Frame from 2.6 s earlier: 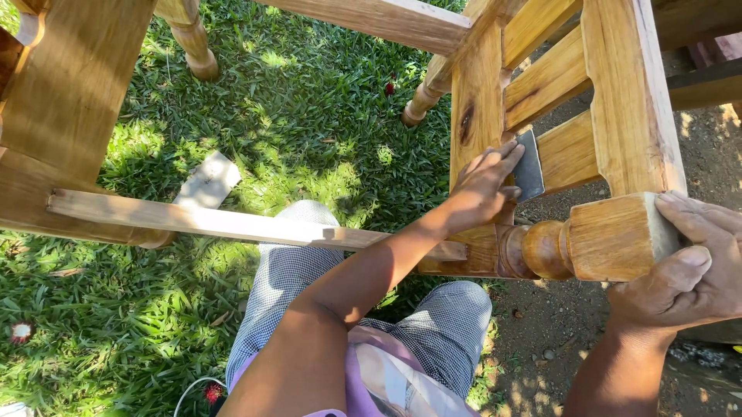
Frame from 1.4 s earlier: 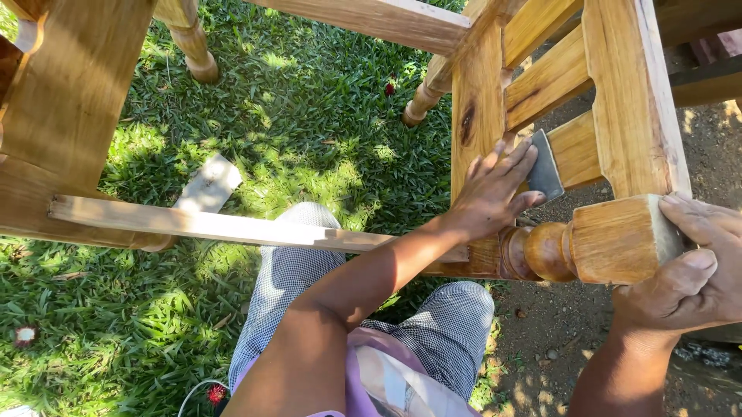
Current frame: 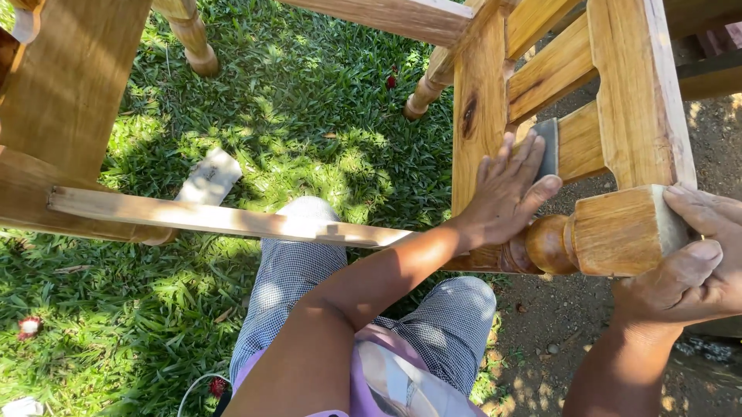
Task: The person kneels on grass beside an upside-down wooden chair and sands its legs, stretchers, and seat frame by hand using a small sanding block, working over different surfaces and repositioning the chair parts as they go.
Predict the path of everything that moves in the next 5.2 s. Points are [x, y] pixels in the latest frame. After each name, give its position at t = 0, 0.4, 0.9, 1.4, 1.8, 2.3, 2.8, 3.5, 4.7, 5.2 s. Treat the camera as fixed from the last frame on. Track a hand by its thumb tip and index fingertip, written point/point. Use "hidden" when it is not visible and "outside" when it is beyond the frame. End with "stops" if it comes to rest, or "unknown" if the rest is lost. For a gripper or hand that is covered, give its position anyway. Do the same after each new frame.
small flat gray sanding block: [545, 151] [525, 163] [579, 143] [559, 162] [565, 157] [582, 153] [563, 150] [527, 162] [531, 181] [564, 172]
left hand: [554, 184]/[535, 142] [531, 184]/[520, 143] [582, 184]/[575, 120] [568, 196]/[553, 144] [574, 194]/[554, 154] [589, 206]/[572, 149] [554, 181]/[551, 141] [541, 188]/[527, 150] [525, 217]/[529, 171] [543, 211]/[552, 158]
right hand: [707, 258]/[671, 211] [703, 253]/[673, 210] [710, 252]/[674, 213] [707, 251]/[673, 207] [708, 250]/[675, 209] [716, 248]/[676, 212] [712, 247]/[676, 205] stops

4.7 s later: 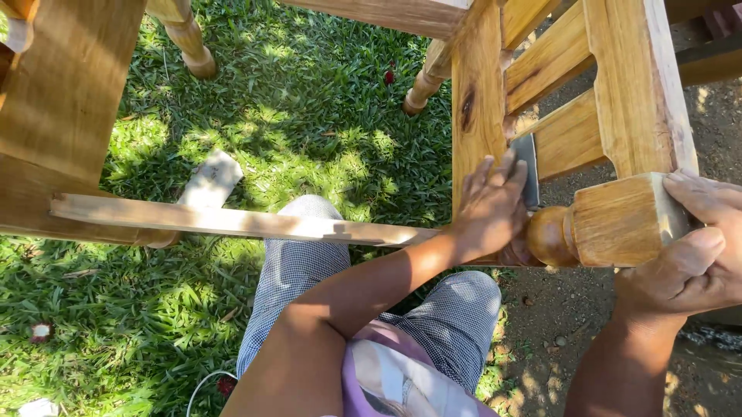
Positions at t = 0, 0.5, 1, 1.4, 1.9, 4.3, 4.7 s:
small flat gray sanding block: [526, 169] [560, 159] [537, 161] [532, 160] [528, 155] [563, 182] [604, 188]
left hand: [521, 207]/[524, 159] [539, 201]/[547, 145] [531, 206]/[532, 149] [520, 230]/[535, 149] [522, 206]/[528, 143] [548, 179]/[524, 198] [588, 174]/[608, 150]
right hand: [706, 234]/[667, 198] [707, 234]/[669, 194] [714, 231]/[674, 193] [711, 228]/[671, 191] [710, 230]/[670, 190] outside/[713, 194] outside

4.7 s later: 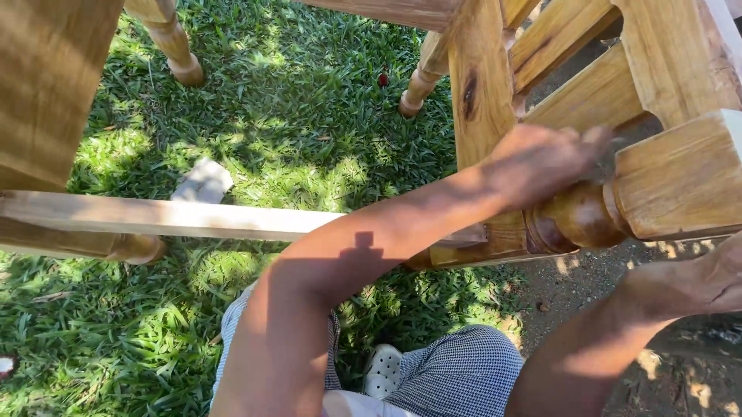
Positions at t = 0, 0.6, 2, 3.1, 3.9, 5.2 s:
small flat gray sanding block: [601, 160] [573, 161] [580, 160] [594, 150] [551, 117] hidden
left hand: [582, 147]/[600, 121] [544, 160]/[550, 146] [566, 170]/[594, 130] [557, 153]/[573, 135] [538, 112]/[532, 86] [573, 112]/[562, 52]
right hand: outside [694, 261]/[724, 202] [685, 263]/[685, 196] [672, 256]/[667, 196] [701, 281]/[737, 209] unknown

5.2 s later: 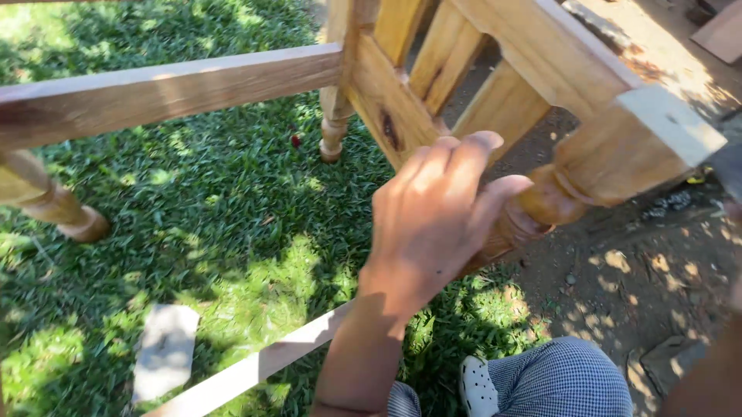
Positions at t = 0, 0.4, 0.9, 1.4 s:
small flat gray sanding block: hidden hidden [556, 129] [512, 182]
left hand: [525, 182]/[489, 139] [538, 184]/[532, 162] outside/[729, 129] [693, 214]/[657, 180]

